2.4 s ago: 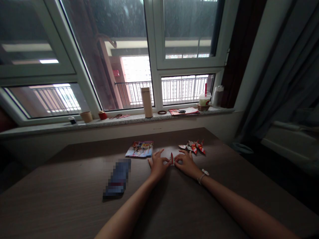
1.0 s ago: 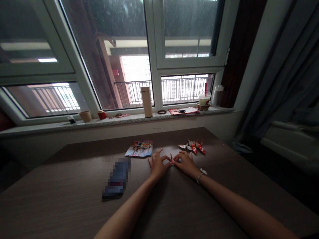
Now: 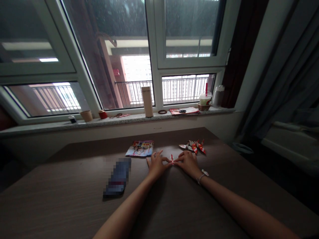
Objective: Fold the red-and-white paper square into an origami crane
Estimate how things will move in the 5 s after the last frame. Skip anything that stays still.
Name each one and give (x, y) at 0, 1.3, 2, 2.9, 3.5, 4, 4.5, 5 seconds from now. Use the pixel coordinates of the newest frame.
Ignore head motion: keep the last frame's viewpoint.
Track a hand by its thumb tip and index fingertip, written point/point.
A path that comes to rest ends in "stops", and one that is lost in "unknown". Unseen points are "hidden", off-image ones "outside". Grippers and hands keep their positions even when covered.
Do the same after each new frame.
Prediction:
left hand: (171, 164)/(170, 162) (172, 163)/(169, 159) (173, 163)/(170, 158) (171, 164)/(169, 159) (171, 163)/(171, 158) (172, 164)/(168, 157) (171, 164)/(168, 156) (171, 163)/(169, 160)
right hand: (174, 161)/(174, 161) (174, 163)/(173, 158) (174, 162)/(173, 155) (175, 162)/(173, 159) stops

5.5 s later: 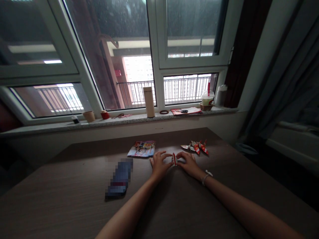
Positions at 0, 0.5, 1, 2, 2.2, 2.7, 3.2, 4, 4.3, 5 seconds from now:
left hand: (172, 162)/(172, 156) (173, 163)/(172, 161) (173, 162)/(172, 161) (172, 162)/(172, 162) (173, 162)/(173, 163) (172, 164)/(173, 164) (172, 161)/(172, 161) (173, 161)/(173, 161) (173, 162)/(173, 162) (171, 160)/(171, 160)

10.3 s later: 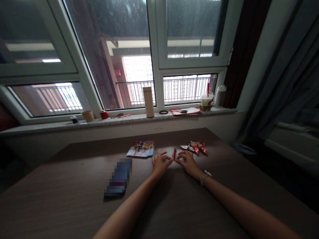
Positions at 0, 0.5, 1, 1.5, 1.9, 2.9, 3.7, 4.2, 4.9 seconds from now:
red-and-white folded origami paper: (174, 155) (174, 155) (175, 155) (173, 155) (173, 155) (173, 157) (173, 158) (173, 160) (174, 162)

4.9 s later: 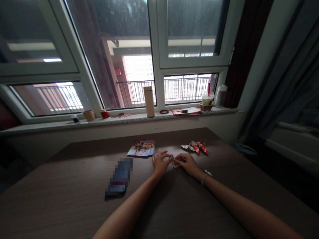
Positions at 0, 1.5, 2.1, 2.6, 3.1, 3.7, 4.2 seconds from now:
left hand: (172, 158)/(172, 158) (171, 158)/(172, 158) (174, 163)/(172, 158) stops

